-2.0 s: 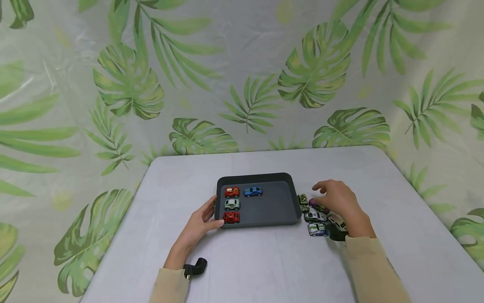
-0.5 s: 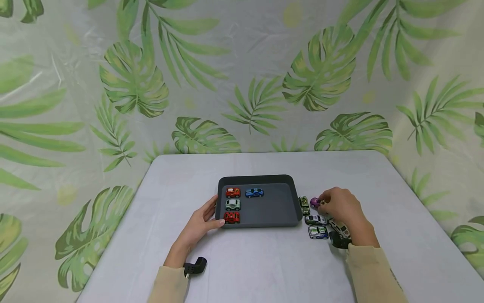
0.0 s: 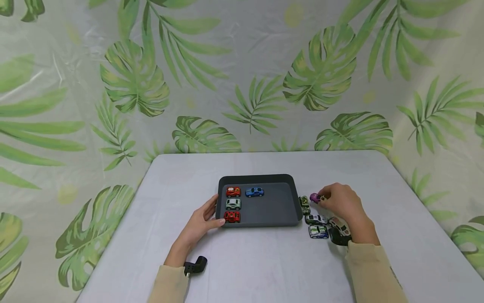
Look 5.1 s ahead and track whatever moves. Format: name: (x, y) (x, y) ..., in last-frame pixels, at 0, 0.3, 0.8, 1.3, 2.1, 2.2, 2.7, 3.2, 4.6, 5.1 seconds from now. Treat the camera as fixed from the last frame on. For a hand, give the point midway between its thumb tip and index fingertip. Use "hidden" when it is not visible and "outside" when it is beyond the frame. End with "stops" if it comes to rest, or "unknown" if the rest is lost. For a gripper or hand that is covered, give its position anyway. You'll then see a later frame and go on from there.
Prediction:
purple and yellow toy car: (318, 199) (317, 196) (307, 190) (293, 190) (267, 195) (264, 195) (257, 201) stops
right hand: (320, 199) (319, 196) (310, 191) (295, 189) (268, 195) (266, 195) (260, 199) (258, 201) (277, 186) (300, 184)

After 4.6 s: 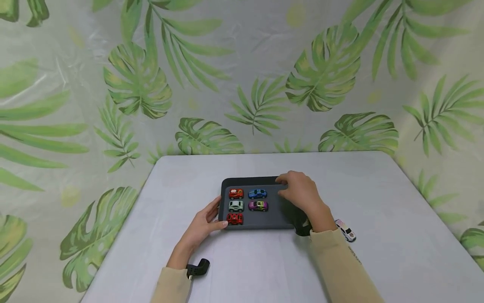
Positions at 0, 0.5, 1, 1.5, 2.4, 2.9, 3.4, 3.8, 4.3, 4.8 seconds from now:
green camouflage toy car: (308, 206) (308, 206) (308, 206) (308, 206) (312, 204) (315, 202) (318, 195) (313, 195) (300, 201) (282, 207)
right hand: (279, 188) (304, 185) (312, 191) (314, 198) (316, 204) (322, 201) (326, 197) (321, 197) (308, 204) (289, 209)

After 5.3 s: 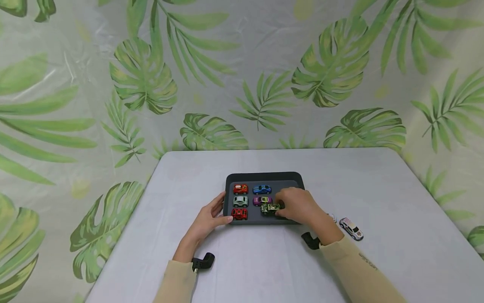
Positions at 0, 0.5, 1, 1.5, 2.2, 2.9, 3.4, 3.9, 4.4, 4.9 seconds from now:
right hand: (278, 209) (273, 211) (272, 212) (272, 212) (277, 206) (294, 199) (311, 200) (320, 208) (323, 214) (325, 214)

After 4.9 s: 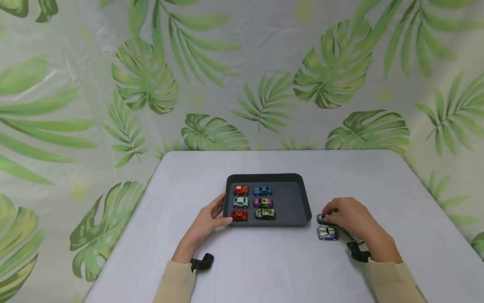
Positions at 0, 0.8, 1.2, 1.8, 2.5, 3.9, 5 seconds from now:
white toy car with dark hood: (326, 219) (327, 219) (329, 218) (329, 216) (328, 201) (302, 184) (286, 186)
right hand: (325, 217) (327, 218) (329, 217) (329, 218) (327, 202) (301, 185) (285, 186)

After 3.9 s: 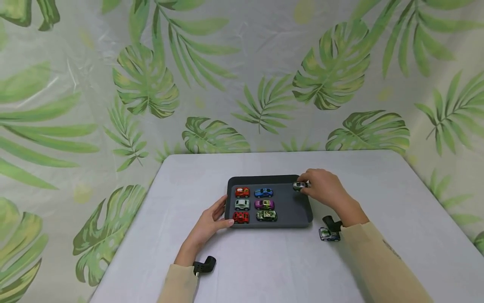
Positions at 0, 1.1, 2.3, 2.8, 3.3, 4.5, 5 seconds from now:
white toy car with dark hood: (302, 185) (287, 188) (287, 192) stops
right hand: (302, 186) (286, 188) (289, 189) (296, 189) (309, 198) (324, 232) (325, 234)

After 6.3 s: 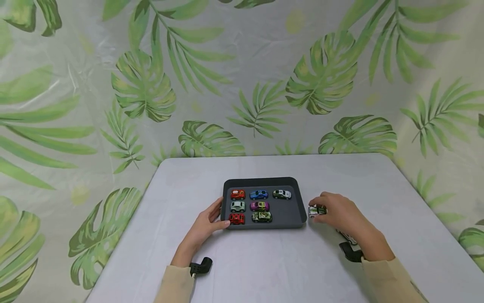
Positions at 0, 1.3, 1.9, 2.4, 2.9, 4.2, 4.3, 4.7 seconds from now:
white, green and blue toy car: (318, 210) (288, 198) (285, 201) (284, 205) stops
right hand: (314, 213) (286, 200) (282, 202) (283, 204) (283, 204) (288, 197) (290, 196) (302, 201)

